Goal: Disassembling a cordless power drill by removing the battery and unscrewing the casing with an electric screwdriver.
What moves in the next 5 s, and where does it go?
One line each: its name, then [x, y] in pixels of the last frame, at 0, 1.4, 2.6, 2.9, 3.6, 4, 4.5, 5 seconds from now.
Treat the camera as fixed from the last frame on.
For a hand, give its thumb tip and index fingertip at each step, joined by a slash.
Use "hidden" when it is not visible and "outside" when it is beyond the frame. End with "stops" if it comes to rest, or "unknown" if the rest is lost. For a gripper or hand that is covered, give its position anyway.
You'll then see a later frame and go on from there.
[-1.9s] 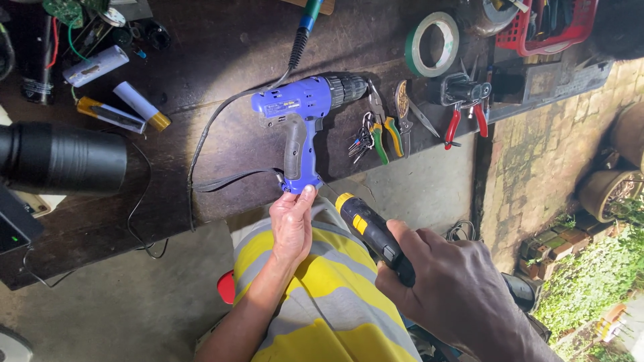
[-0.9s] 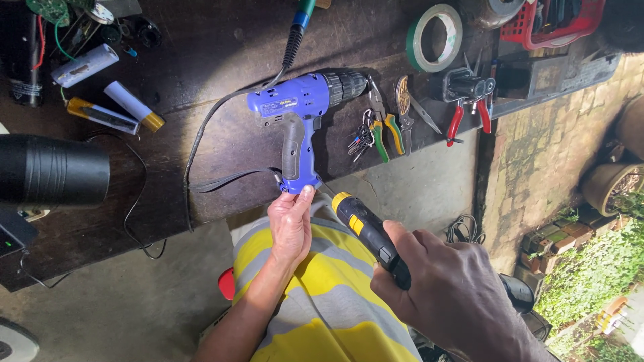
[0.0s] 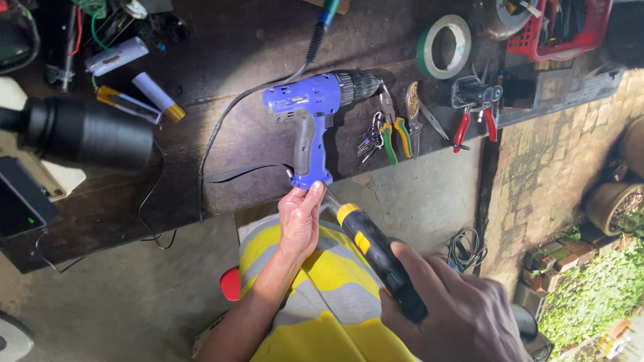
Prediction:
black and yellow electric screwdriver: [375, 251] [361, 254] [323, 240] [322, 239] [324, 242] [327, 237] [322, 237] [332, 231]
left hand: [317, 186]/[318, 179] [301, 187]/[314, 178] [317, 184]/[326, 182] stops
right hand: [388, 292]/[396, 243] [371, 291]/[375, 250] [332, 282]/[343, 236] [333, 279]/[343, 234] [337, 278]/[344, 231] [340, 275]/[345, 228] [336, 275]/[342, 228] [350, 268]/[352, 224]

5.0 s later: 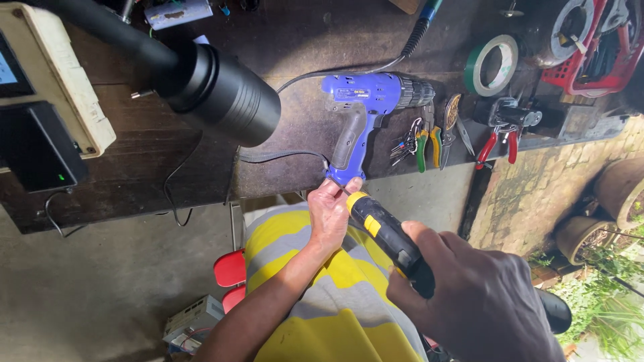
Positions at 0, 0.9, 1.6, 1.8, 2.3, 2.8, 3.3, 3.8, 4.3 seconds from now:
blue cordless drill: [361, 110] [370, 112] [385, 134] [383, 142] [369, 143] [365, 128] [361, 122] stops
black and yellow electric screwdriver: [385, 232] [374, 250] [322, 206] [306, 207] [351, 237] [387, 252] [401, 260] [389, 270] [370, 250]
left hand: [354, 181]/[359, 176] [332, 177]/[331, 169] [344, 182]/[341, 160] [344, 176]/[342, 155] [328, 185]/[326, 177] [342, 195]/[333, 184] [339, 190]/[327, 179] [333, 191]/[327, 178] [330, 184]/[325, 179]
right hand: [400, 271]/[408, 228] [391, 265]/[380, 251] [336, 217]/[327, 205] [319, 220]/[318, 207] [361, 258]/[360, 237] [379, 235]/[376, 227] [410, 298]/[418, 265] [398, 309]/[409, 272] [379, 302]/[394, 255]

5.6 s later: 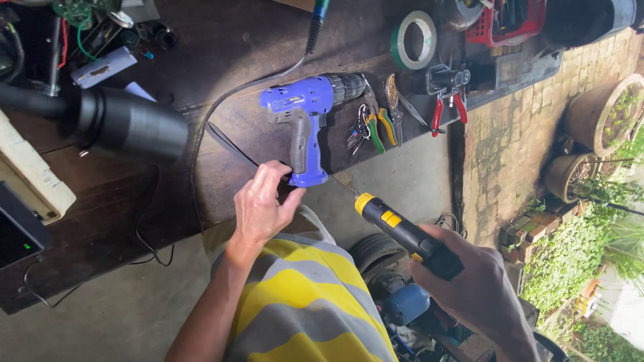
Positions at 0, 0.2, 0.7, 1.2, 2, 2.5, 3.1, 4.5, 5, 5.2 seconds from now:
black and yellow electric screwdriver: [399, 229] [391, 225] [388, 223] [368, 210] [382, 205] [374, 194] [364, 191] [360, 160] [353, 171] [366, 176]
right hand: [417, 266]/[418, 234] [406, 261]/[412, 230] [402, 255]/[408, 220] [387, 249]/[391, 210] [408, 239]/[400, 203] [389, 232]/[393, 192] [391, 225]/[383, 192] [382, 194]/[394, 154] [386, 203]/[404, 190] [386, 217]/[382, 174]

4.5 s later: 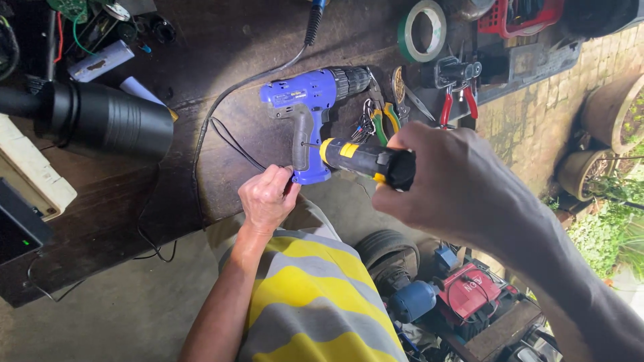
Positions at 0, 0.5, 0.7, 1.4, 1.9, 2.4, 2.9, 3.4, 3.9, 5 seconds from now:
blue cordless drill: [307, 110] [307, 109] [308, 111] [308, 110] [307, 111] [306, 112] [310, 111] [309, 113] [308, 116] [342, 133]
black and yellow electric screwdriver: [362, 160] [355, 171] [369, 176] [391, 186] [396, 185] [370, 171] [364, 170] [412, 261] [297, 195] [313, 161]
left hand: [293, 177]/[290, 174] [294, 177]/[289, 174] [294, 177]/[289, 174] [292, 176]/[290, 174] [294, 176]/[289, 174] [290, 176]/[289, 174] [295, 183]/[294, 171] [295, 183]/[294, 172] [287, 188]/[288, 175] [323, 183]/[311, 177]
right hand: [384, 196]/[398, 153] [389, 205]/[408, 192] [387, 220]/[385, 175] [410, 220]/[412, 188] [417, 212]/[415, 183] [398, 201]/[416, 190] [388, 212]/[411, 193] [440, 276]/[432, 244] [300, 184]/[304, 176] [355, 185]/[356, 152]

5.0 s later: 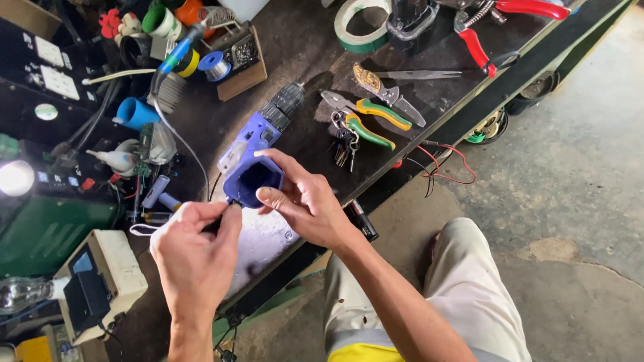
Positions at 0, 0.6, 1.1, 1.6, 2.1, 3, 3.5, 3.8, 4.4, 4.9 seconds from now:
blue cordless drill: [254, 149] [252, 153] [251, 157] [248, 159] [242, 155] [236, 151] [213, 152] stops
black and yellow electric screwdriver: [362, 221] [362, 221] [362, 221] [362, 221] [353, 238] [474, 300] [255, 198] [297, 192] [287, 225] [309, 223]
left hand: [235, 208]/[230, 208] [248, 216]/[247, 216] [250, 228]/[244, 223] [256, 239]/[244, 227] [260, 229]/[250, 224] [261, 196]/[269, 203] [243, 202]/[255, 203] [210, 238]/[234, 213] [189, 229]/[241, 201] [173, 235]/[218, 204]
right hand: [260, 194]/[257, 156] [272, 191]/[266, 158] [277, 206]/[267, 171] [364, 209]/[367, 200] [333, 212]/[335, 192] [517, 354]/[497, 213] [234, 221]/[229, 176] [292, 216]/[266, 151] [268, 242]/[262, 185] [296, 257]/[287, 191]

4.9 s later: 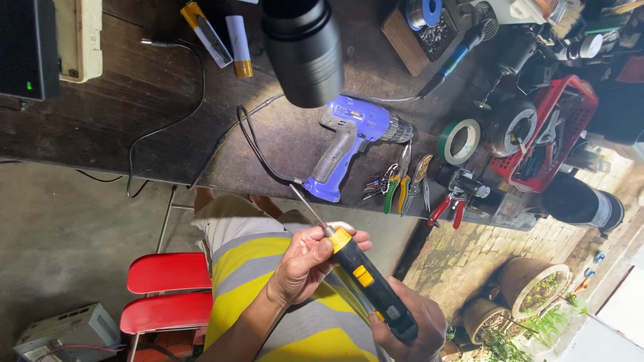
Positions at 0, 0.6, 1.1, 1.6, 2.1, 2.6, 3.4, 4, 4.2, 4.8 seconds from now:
black and yellow electric screwdriver: [370, 280] [381, 268] [377, 266] [359, 256] [346, 252] [346, 248] [404, 269] [389, 263] [389, 260] [385, 249]
left hand: [330, 247]/[352, 232] [325, 193]/[307, 174] [322, 193]/[309, 173] [329, 194]/[312, 174] [328, 194]/[313, 178] [327, 194]/[311, 176] [333, 195]/[302, 163] [335, 190]/[302, 168] stops
right hand: [373, 313]/[393, 284] [394, 306]/[407, 277] [388, 306]/[402, 274] [379, 297]/[386, 252] [364, 290]/[371, 252] [368, 284]/[373, 252] [416, 308]/[438, 277] [399, 301]/[412, 273] [399, 300]/[412, 267] [403, 284]/[407, 253]

